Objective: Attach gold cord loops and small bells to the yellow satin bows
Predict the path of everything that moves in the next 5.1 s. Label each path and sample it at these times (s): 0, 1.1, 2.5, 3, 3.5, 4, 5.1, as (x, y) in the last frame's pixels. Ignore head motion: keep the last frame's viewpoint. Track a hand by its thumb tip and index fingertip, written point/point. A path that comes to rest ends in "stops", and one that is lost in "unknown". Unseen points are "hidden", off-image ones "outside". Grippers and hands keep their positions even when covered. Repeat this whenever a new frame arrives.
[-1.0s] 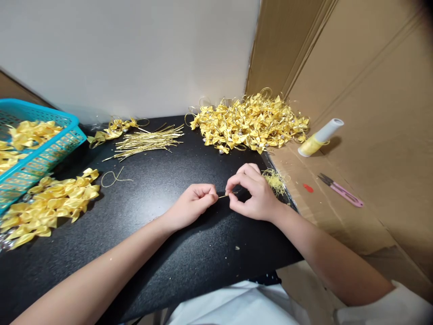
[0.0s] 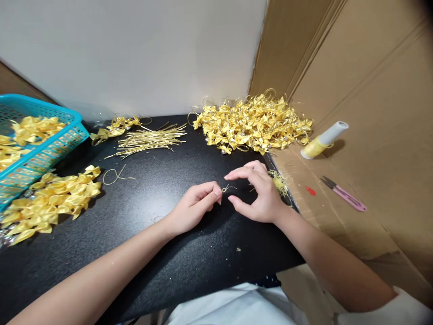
gold cord: (225, 190) (223, 193) (219, 196) (221, 192) (230, 190) (248, 193) (210, 207)
pink thread snips: (344, 194) (344, 194) (344, 194) (344, 194) (344, 194) (348, 187) (288, 211)
left hand: (222, 191)/(216, 205) (225, 196)/(220, 210) (213, 196)/(202, 207) (213, 194)/(202, 205) (228, 194)/(231, 191) (247, 196)/(249, 201) (275, 192)/(275, 201)
right hand: (232, 196)/(229, 183) (225, 193)/(223, 197) (228, 191)/(228, 197) (232, 186)/(233, 193) (236, 187)/(237, 193) (316, 174)/(311, 170) (297, 225)/(281, 217)

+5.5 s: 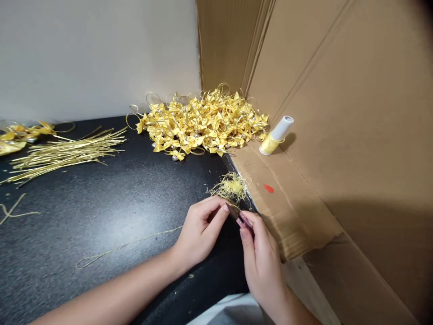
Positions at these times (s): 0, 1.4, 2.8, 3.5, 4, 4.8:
gold cord: (145, 238) (58, 292) (140, 259) (129, 274) (85, 224) (39, 224)
pink thread snips: (240, 219) (290, 199) stops
left hand: (230, 206)/(232, 220) (196, 192)/(208, 206) outside outside outside (117, 212)/(123, 204)
right hand: (244, 229)/(238, 216) (278, 204)/(275, 195) (127, 152)/(135, 163) (142, 204)/(156, 214) (134, 228)/(157, 236) (140, 211)/(156, 224)

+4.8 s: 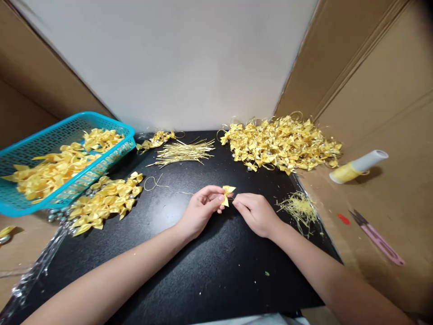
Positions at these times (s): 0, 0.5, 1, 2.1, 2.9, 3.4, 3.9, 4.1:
gold cord: (183, 192) (194, 193) stops
left hand: (227, 198)/(223, 193) (224, 204)/(226, 193) stops
right hand: (234, 202)/(241, 216) (232, 206)/(235, 221) (231, 207)/(230, 219) (231, 207)/(234, 222) (231, 208)/(236, 223) (230, 209)/(228, 220) (229, 206)/(228, 215) (230, 203)/(229, 211)

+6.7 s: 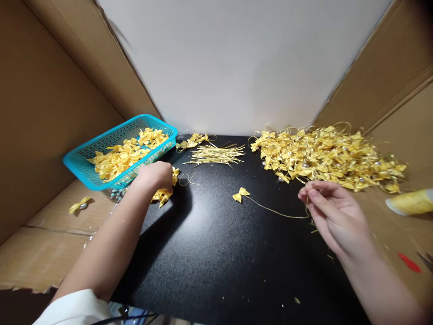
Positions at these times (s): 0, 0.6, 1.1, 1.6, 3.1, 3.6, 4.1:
gold cord: (284, 215) (259, 204) (259, 202) (262, 203) (253, 204) (256, 194) (261, 174)
yellow satin bow: (241, 194) (241, 194) (241, 194) (241, 194) (241, 194) (250, 205) (253, 206)
small silver bell: hidden hidden (202, 185) (254, 207) (258, 215) (255, 211) (257, 211)
sewing needle: hidden hidden hidden (257, 213) hidden hidden (274, 104)
left hand: (171, 194)/(168, 189) (170, 192)/(167, 192) (200, 192)/(201, 193) (256, 212)/(252, 207) (238, 183)/(235, 190) unknown
right hand: (309, 191)/(313, 187) (265, 208)/(263, 208) (263, 208)/(268, 207) (259, 216)/(268, 221) (256, 217)/(256, 214) (253, 212)/(254, 211) (266, 201)/(265, 188)

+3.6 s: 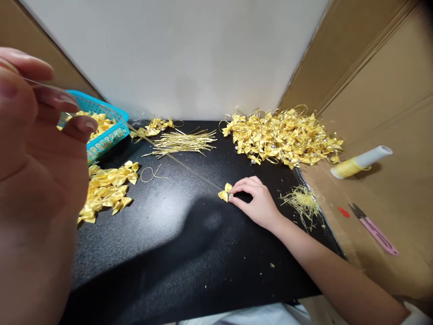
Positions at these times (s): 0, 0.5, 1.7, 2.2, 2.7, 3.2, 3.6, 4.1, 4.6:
gold cord: (228, 179) (229, 153) (281, 190) (274, 228) (261, 231) (240, 207) (240, 208) (238, 207) (248, 214)
yellow satin bow: (225, 191) (227, 192) (232, 199) (236, 195) (235, 193) stops
sewing needle: hidden (236, 53) hidden (255, 184) (245, 196) hidden hidden hidden hidden
right hand: (229, 198)/(229, 197) (239, 185)/(238, 172) unknown

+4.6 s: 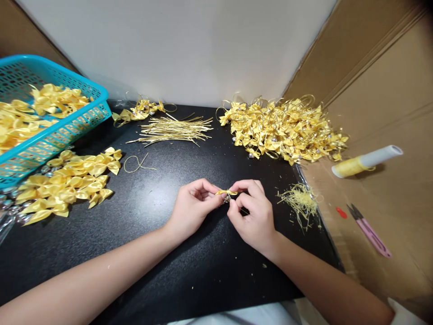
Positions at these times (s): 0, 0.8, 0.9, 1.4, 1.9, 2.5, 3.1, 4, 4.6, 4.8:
gold cord: (242, 213) hidden hidden hidden hidden (240, 232) (240, 223) (264, 142) (234, 157) (226, 149)
yellow satin bow: (227, 192) (227, 192) (227, 191) (227, 192) (228, 194) (227, 197) (225, 187) (229, 202) (223, 188) (217, 186)
small silver bell: (227, 199) (227, 199) (227, 199) (227, 199) (227, 201) (226, 201) (225, 202) (230, 207) (223, 192) (223, 193)
left hand: (229, 197)/(218, 197) (228, 197)/(218, 198) (228, 197)/(219, 198) (227, 198)/(220, 200) (225, 201)/(222, 205) (227, 200)/(224, 206) (222, 191)/(220, 196) (229, 207)/(226, 201) (226, 189)/(223, 188) (224, 187)/(222, 187)
right hand: (236, 200)/(238, 216) (236, 200)/(241, 216) (236, 200)/(241, 216) (235, 201)/(241, 216) (233, 198)/(230, 208) (230, 191)/(229, 195) (236, 164)/(236, 168) (349, 25)/(356, 21) (219, 165)/(218, 160) (225, 189)/(225, 191)

